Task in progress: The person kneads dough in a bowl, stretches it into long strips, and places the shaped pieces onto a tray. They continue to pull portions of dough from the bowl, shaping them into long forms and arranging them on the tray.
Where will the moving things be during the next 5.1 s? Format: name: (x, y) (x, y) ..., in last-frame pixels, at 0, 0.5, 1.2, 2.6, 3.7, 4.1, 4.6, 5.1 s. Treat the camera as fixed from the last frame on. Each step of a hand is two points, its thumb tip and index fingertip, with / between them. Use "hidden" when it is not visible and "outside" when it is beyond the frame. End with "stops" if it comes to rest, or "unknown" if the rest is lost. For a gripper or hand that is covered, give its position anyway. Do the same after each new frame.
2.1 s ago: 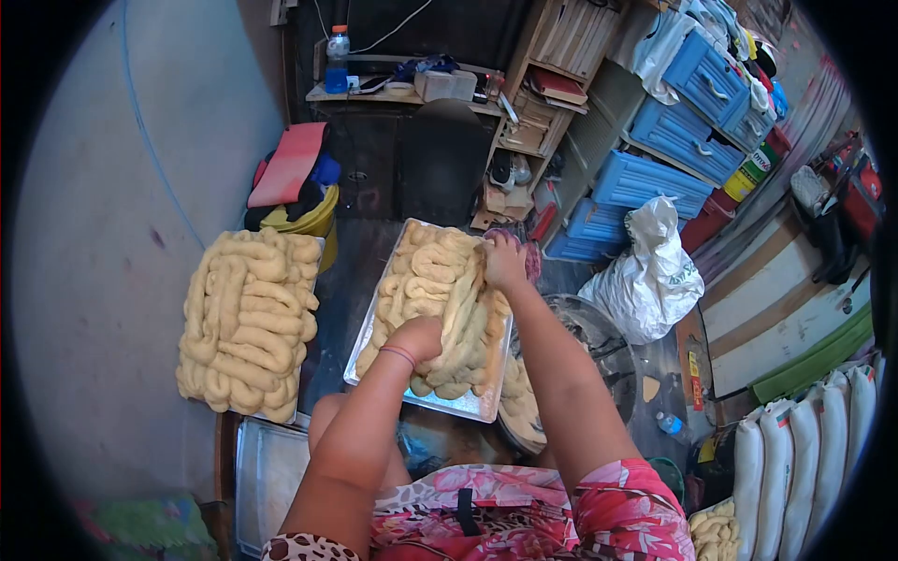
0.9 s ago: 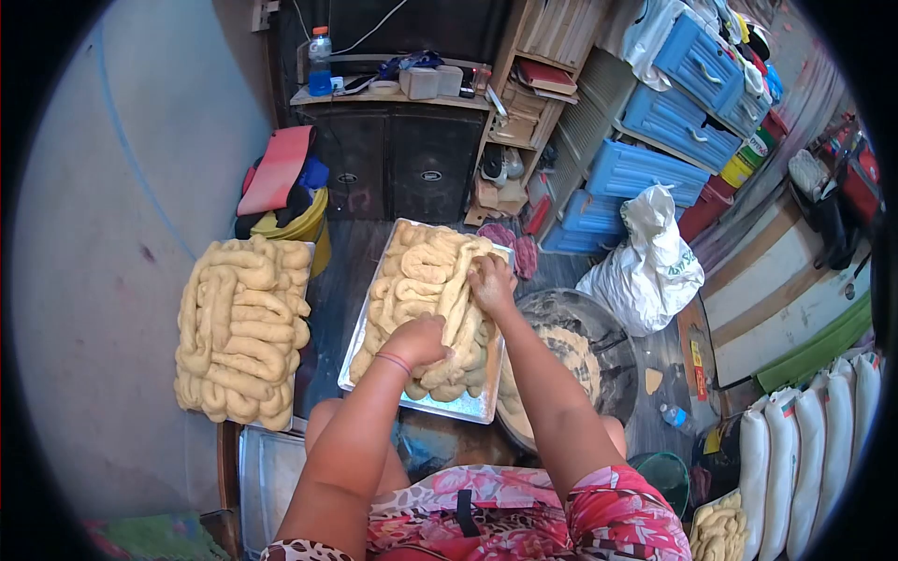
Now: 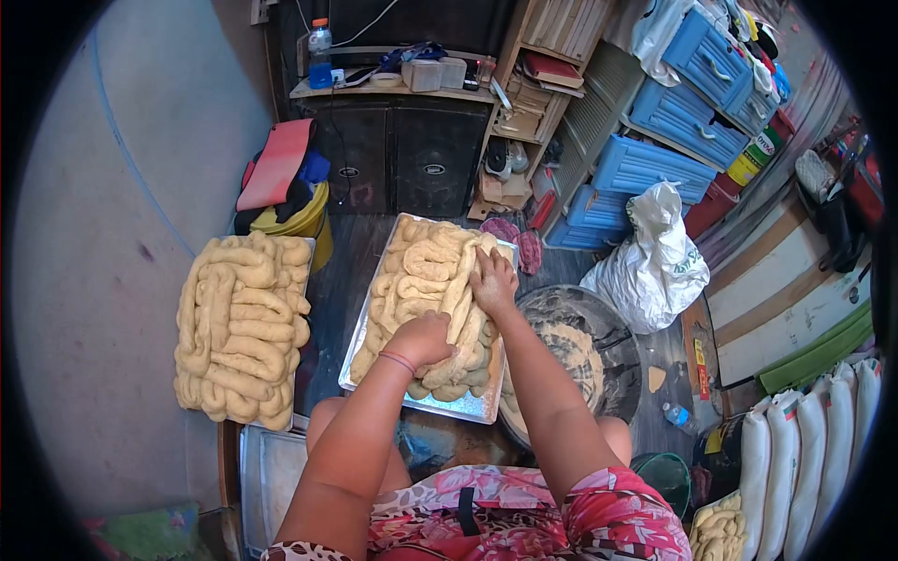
stretchy dough piece: hidden hidden hidden (521, 369) (572, 359) (599, 359) (579, 363) (576, 326)
left hand: (454, 349)/(442, 323) (455, 348)/(443, 322) (458, 344)/(446, 320) (554, 371)/(549, 359) (557, 367)/(556, 345) (575, 388)/(572, 369) (589, 341)/(589, 341) (583, 308)/(583, 304)
right hand: (472, 273)/(480, 245) (472, 274)/(481, 246) (479, 271)/(487, 247) (520, 377)/(525, 370) (578, 350)/(574, 348) (630, 345)/(618, 337) (589, 363)/(584, 349) (581, 362)/(578, 335)

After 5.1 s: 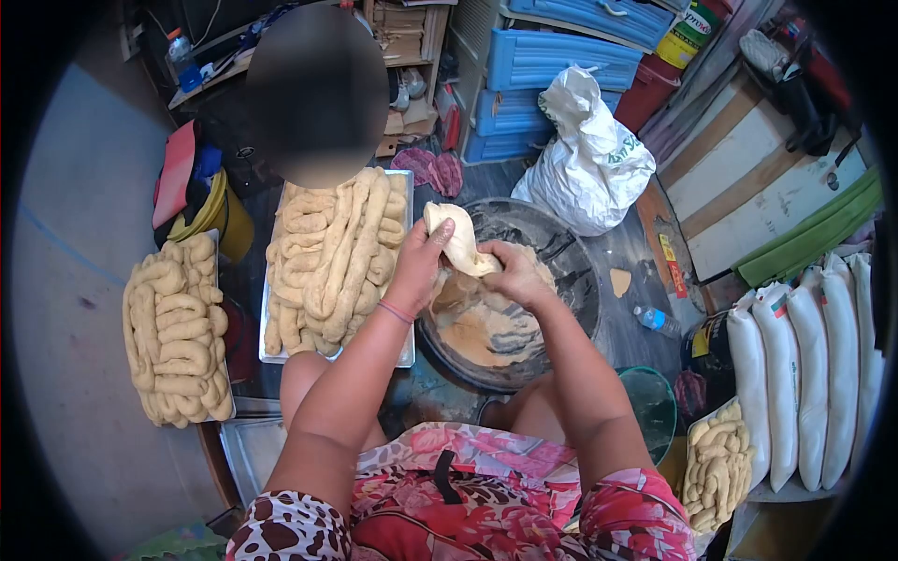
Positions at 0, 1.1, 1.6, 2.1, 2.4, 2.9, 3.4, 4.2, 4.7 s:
stretchy dough piece: (457, 241) (478, 273) (488, 290) (498, 300) (473, 294) (454, 263) (449, 255) (434, 250) (428, 257)
left hand: (451, 219)/(457, 214) (446, 256)/(437, 218) (440, 240)/(424, 221) (426, 233)/(414, 214) (456, 256)/(458, 226) (464, 266)/(464, 230) (448, 258)/(441, 227) (440, 262)/(407, 216) (445, 276)/(403, 227)
right hand: (487, 282)/(477, 250) (601, 223)/(595, 207) (649, 244)/(652, 231) (675, 261)/(678, 254) (584, 271)/(585, 249) (464, 307)/(456, 282) (482, 278)/(471, 252) (469, 291)/(467, 266) (451, 289)/(438, 265)

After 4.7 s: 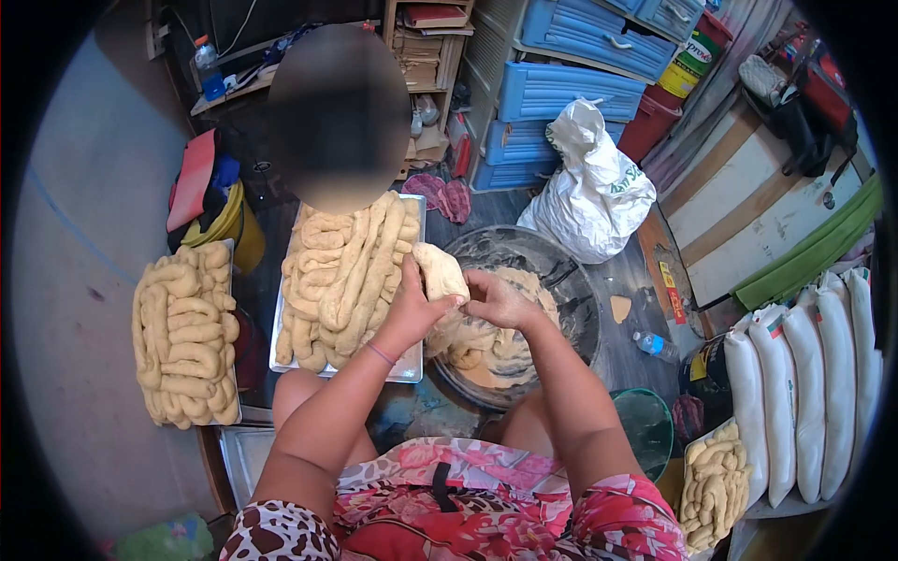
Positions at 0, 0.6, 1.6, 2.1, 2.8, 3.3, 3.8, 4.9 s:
stretchy dough piece: (442, 278) (432, 278) (435, 266) (434, 270) (458, 273) (448, 274) (480, 280) (520, 301)
left hand: (457, 295)/(419, 249) (442, 287)/(406, 244) (433, 278)/(405, 235) (438, 281)/(410, 246) (443, 271)/(423, 228) (446, 281)/(429, 235) (456, 296)/(459, 264) (464, 307)/(475, 302)
right hand: (461, 308)/(450, 286) (446, 327)/(435, 303) (476, 273)/(473, 269) (466, 295)/(463, 288) (501, 275)/(493, 269) (464, 298)/(445, 286) (511, 255)/(500, 253) (622, 250)/(610, 247)

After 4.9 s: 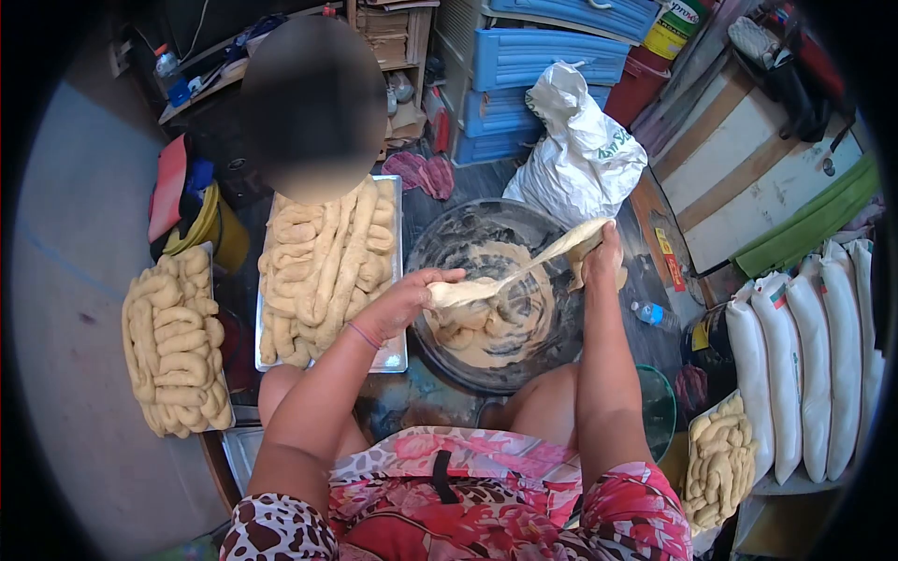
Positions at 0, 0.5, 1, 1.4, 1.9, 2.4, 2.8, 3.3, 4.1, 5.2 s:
stretchy dough piece: (502, 280) (541, 284) (538, 300) (447, 356) (471, 298) (443, 331) (447, 320) (450, 311) (476, 316) (471, 287)
coiled dough piece: hidden hidden hidden (594, 265) (545, 259) (518, 287) stops
left hand: (438, 294)/(450, 287) (493, 359)/(488, 358) (444, 378)/(425, 370) (432, 408)/(424, 397) (477, 303)/(474, 289) (435, 323)/(429, 315) (447, 319)/(434, 302) (427, 303)/(443, 297) (463, 328)/(460, 318) (457, 274)/(481, 263)
right hand: (612, 219)/(599, 216) (608, 208)/(593, 202) (643, 227)/(630, 221) (631, 231)/(624, 228) (576, 249)/(581, 242) (479, 354)/(487, 349) (451, 322)/(453, 320) (465, 299)/(459, 296) (488, 314)/(481, 304) (505, 271)/(496, 264)

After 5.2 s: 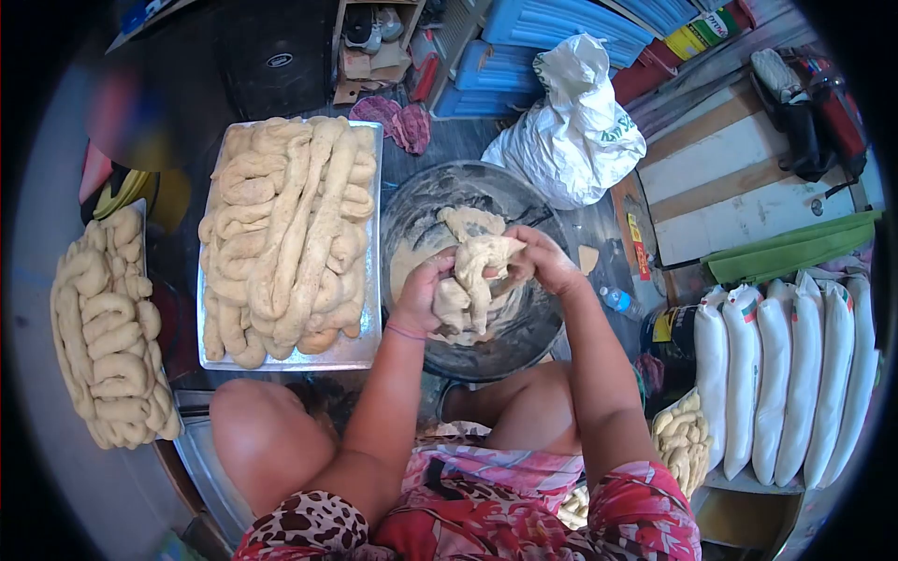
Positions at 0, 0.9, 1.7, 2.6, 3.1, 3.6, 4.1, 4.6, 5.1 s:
stretchy dough piece: (474, 278) (513, 254) (464, 283) (441, 307) (511, 269) (239, 185) (255, 224) (241, 240) (225, 237)
left hand: (468, 267)/(493, 252) (481, 280)/(476, 269) (451, 286)/(447, 274) (435, 319)/(435, 315) (525, 233)/(517, 212) unknown
right hand: (512, 260)/(500, 250) (558, 218)/(551, 212) (470, 308)/(472, 306) (455, 297)/(444, 290) (482, 325)/(476, 257) (417, 309)/(414, 303) (345, 106)/(341, 76) (253, 243)/(226, 211) (206, 322)/(208, 268)

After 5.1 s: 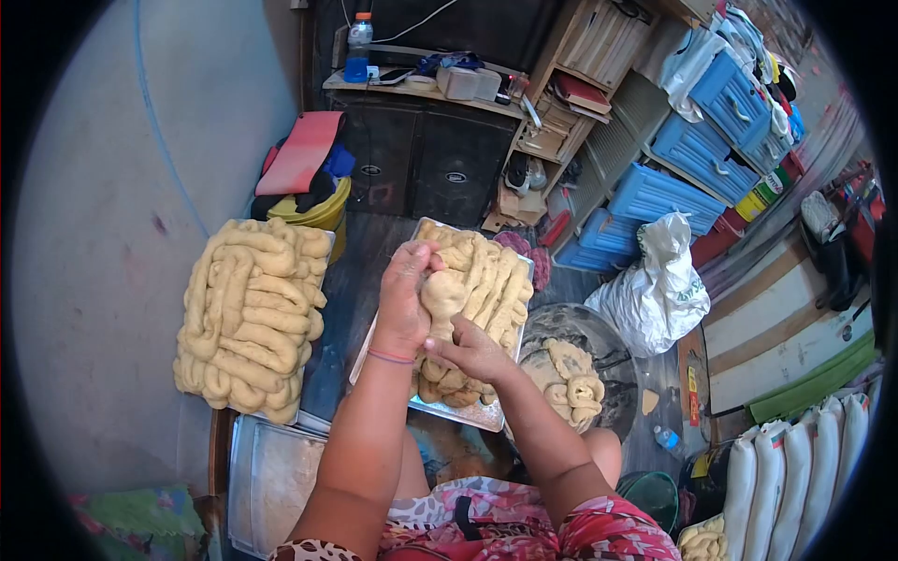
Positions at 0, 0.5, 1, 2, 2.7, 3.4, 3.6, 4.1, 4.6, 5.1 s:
stretchy dough piece: (443, 299) (453, 281) (452, 320) (444, 297) stops
coiled dough piece: (579, 396) (579, 396) (579, 396) (579, 396) (577, 400) (610, 381) (630, 384) (608, 376) (447, 290) (422, 269)
left hand: (422, 248)/(435, 244) (462, 297)/(439, 279) (460, 329)/(449, 301) (551, 408)/(553, 385) (555, 413)/(556, 390) (599, 400)/(598, 359) (571, 419)/(568, 398) (608, 376)/(620, 369) (412, 264)/(453, 262) (377, 256)/(399, 244)
right hand: (428, 344)/(430, 313) (447, 303)/(456, 279) (466, 303)/(472, 275) (513, 383)/(509, 381) (538, 400)/(546, 399) (622, 382)/(617, 373) (683, 358)/(674, 352) (615, 376)/(605, 367) (522, 423)/(516, 416) (542, 248)/(534, 242)

